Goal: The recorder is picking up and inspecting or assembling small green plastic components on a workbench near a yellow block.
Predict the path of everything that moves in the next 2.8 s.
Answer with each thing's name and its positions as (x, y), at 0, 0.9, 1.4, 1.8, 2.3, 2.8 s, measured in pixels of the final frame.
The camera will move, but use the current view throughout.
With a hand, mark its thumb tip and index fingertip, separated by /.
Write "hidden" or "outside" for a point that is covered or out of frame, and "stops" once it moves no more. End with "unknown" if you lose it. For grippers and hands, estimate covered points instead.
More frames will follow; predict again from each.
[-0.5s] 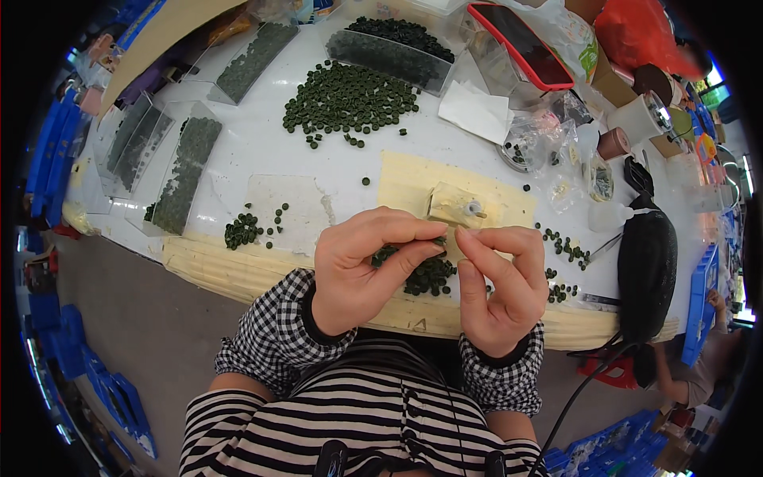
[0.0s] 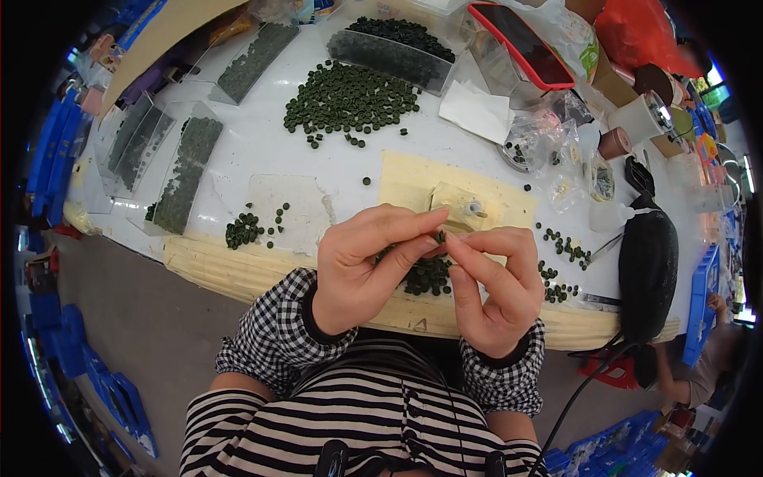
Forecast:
small dark green bead: (440, 237) (439, 236) (440, 241) (445, 234) (445, 225) (454, 227)
left hand: (422, 245)/(440, 217) (422, 250)/(432, 226) (422, 251)/(435, 234) (428, 248)/(438, 223) (426, 248)/(437, 220) (430, 251)/(446, 223)

